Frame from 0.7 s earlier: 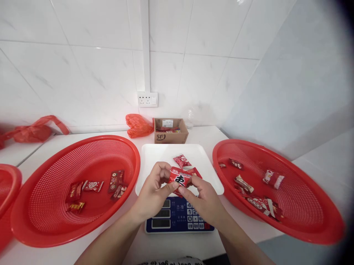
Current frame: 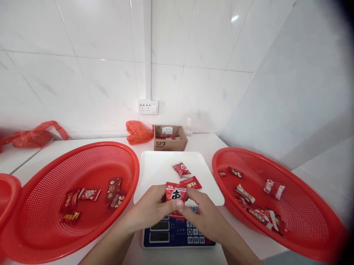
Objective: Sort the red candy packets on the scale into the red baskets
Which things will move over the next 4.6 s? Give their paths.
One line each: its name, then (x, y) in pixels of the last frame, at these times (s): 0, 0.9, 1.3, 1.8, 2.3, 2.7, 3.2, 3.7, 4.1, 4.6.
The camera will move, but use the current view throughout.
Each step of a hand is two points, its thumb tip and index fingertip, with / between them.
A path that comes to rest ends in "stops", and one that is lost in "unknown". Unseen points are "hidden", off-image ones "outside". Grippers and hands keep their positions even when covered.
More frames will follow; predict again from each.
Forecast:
red packet with black character: (176, 197) (178, 197) (180, 192) (182, 193) (182, 194) (171, 181) (171, 180) (164, 173) (165, 176) (167, 177)
square red packet with white emblem: (181, 169) (181, 169) (181, 169) (181, 169) (181, 169) (181, 169) (187, 166) (192, 164) (195, 172) (195, 170)
left hand: (186, 200)/(181, 207) (188, 201)/(186, 206) (188, 198)/(191, 203) (189, 204)/(196, 203) (192, 210)/(197, 208) (177, 185)/(180, 186) (177, 184)/(176, 185) (170, 176)/(167, 167) (169, 174)/(169, 169) (169, 174)/(172, 171)
right hand: (175, 202)/(176, 205) (170, 210)/(168, 207) (174, 207)/(171, 205) (180, 196)/(176, 204) (180, 198)/(177, 207) (184, 178)/(182, 175) (181, 175)/(174, 169) (200, 161)/(190, 159) (195, 170)/(195, 172) (196, 168)/(194, 172)

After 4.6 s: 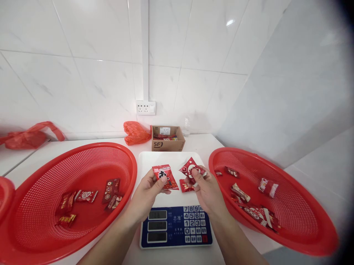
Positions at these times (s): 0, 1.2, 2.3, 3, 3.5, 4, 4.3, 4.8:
red packet with black character: (164, 177) (169, 185) (177, 197) (167, 181) (159, 170) (161, 170) (162, 169) (170, 168)
square red packet with white emblem: (192, 170) (185, 166) stops
large red packet with white ends: (256, 214) (256, 214) (256, 214) (256, 214) (251, 196) (248, 184) (247, 179) (177, 183)
left hand: (167, 174)/(169, 171) (173, 181)/(175, 184) (182, 192)/(180, 207) (174, 182)/(170, 185) (164, 173)/(156, 160) (168, 178)/(165, 167) (169, 179)/(167, 169) (183, 191)/(179, 172)
right hand: (193, 168)/(191, 172) (188, 172)/(185, 164) (171, 208)/(179, 213) (193, 202)/(192, 198) (247, 212)/(232, 197) (236, 185)/(239, 188) (245, 172)/(245, 169) (183, 178)/(184, 174)

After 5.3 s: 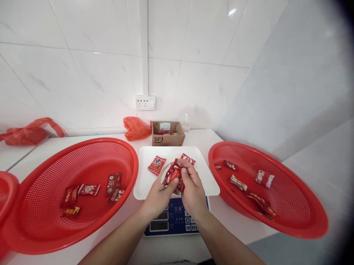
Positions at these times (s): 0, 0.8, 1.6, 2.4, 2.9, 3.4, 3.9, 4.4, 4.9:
large red packet with white ends: (170, 175) (149, 166) (147, 167) (150, 167) (166, 173) (157, 167) (166, 175) (182, 190) (185, 188)
small orange-red candy packet: (175, 175) (160, 160) (160, 162) (165, 164) (177, 189) (177, 189) (183, 171) (177, 171) (177, 171)
narrow dark red packet with white lettering: (180, 183) hidden (171, 177) stops
left hand: (179, 176)/(176, 162) (160, 163)/(160, 171) (161, 164)/(159, 163) (164, 167)/(162, 161) (172, 174)/(171, 167) (165, 166)/(164, 163) (172, 176)/(173, 170) (184, 189)/(181, 196) (186, 191)/(183, 199)

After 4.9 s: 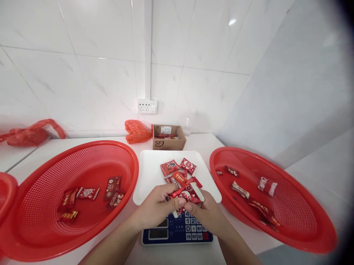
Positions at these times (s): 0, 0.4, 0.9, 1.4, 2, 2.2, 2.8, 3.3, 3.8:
red packet with gold lettering: (194, 182) (194, 182) (194, 182) (194, 182) (194, 182) (194, 182) (194, 182) (204, 191) (204, 187)
large red packet with white ends: (187, 196) (203, 174) (188, 174) (191, 174) (184, 181) (182, 183) (184, 177) stops
small orange-red candy packet: (180, 177) (180, 177) (180, 177) (176, 178) hidden hidden hidden (179, 187) hidden
narrow dark red packet with white lettering: (171, 180) (175, 190) (168, 189) hidden hidden hidden hidden hidden hidden
left hand: (187, 198)/(184, 207) (183, 195)/(184, 186) (174, 193)/(176, 186) (179, 201)/(182, 184) (181, 205)/(182, 188) (180, 204)/(181, 187) (179, 203)/(180, 186) (170, 186)/(174, 188) (179, 186)/(179, 170)
right hand: (182, 202)/(173, 196) (197, 173)/(195, 175) (184, 173)/(184, 174) (188, 174)/(189, 175) (186, 178)/(183, 172) (182, 181)/(178, 177) (188, 175)/(183, 168) (196, 190)/(190, 184) (198, 188)/(191, 182)

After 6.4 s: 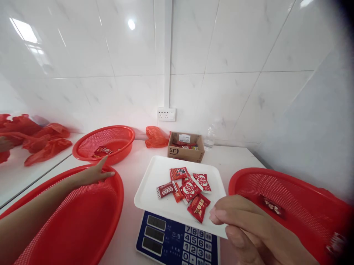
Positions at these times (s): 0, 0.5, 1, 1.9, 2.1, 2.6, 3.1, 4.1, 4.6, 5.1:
red packet with black character: (179, 173) (179, 173) (179, 173) (179, 173) (179, 173) (179, 173) (179, 173) (138, 163) (117, 182) (117, 182)
large red packet with white ends: (189, 189) (189, 189) (189, 189) (189, 189) (189, 189) (189, 189) (189, 189) (184, 196) (181, 193) (194, 182)
narrow dark red packet with white lettering: (165, 190) (165, 190) (165, 190) (165, 190) (163, 187) (153, 173) hidden hidden (133, 181) (133, 181)
red plastic basket: (104, 144) (78, 143) stops
red plastic basket: (66, 219) (67, 216) (65, 200) (105, 172) stops
left hand: (116, 171)/(110, 160) (98, 159)/(88, 156) (113, 156)/(102, 151) (158, 160)/(159, 149) (173, 187)/(176, 174) (153, 174)/(156, 170) (163, 181)/(166, 170) (140, 162)/(141, 162) (171, 192)/(173, 177) (193, 188)/(189, 194)
right hand: (230, 223)/(216, 221) (222, 218)/(211, 217) (213, 216)/(206, 213) (230, 209)/(218, 207) (225, 198)/(219, 195) (199, 182)/(195, 170) (193, 183)/(191, 174) (192, 191)/(184, 178) (191, 185)/(182, 177) (189, 189)/(189, 195)

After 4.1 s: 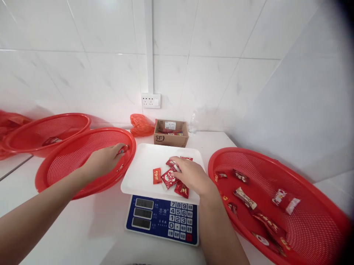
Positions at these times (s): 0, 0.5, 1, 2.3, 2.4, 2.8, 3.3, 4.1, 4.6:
red packet with black character: (122, 151) (98, 170) stops
large red packet with white ends: (170, 177) (165, 174) (176, 161) (183, 184) (182, 182) (204, 166) (223, 159) (179, 167) (181, 171)
small orange-red candy packet: (157, 175) (157, 175) (157, 175) (157, 175) (157, 175) (157, 175) (156, 177) (163, 170) (173, 169)
left hand: (124, 151)/(125, 150) (156, 175)/(158, 162) (175, 167)/(173, 173) (179, 190)/(165, 205) (179, 188)/(170, 204) (168, 171)/(164, 183) (158, 180)/(161, 175) (158, 159)/(162, 163) (166, 169)/(170, 159)
right hand: (177, 172)/(169, 162) (175, 166)/(166, 160) (171, 168)/(173, 174) (176, 178)/(173, 193) (175, 174)/(176, 192) (202, 157)/(191, 159) (223, 146)/(218, 142) (164, 170)/(164, 158) (161, 174)/(156, 161)

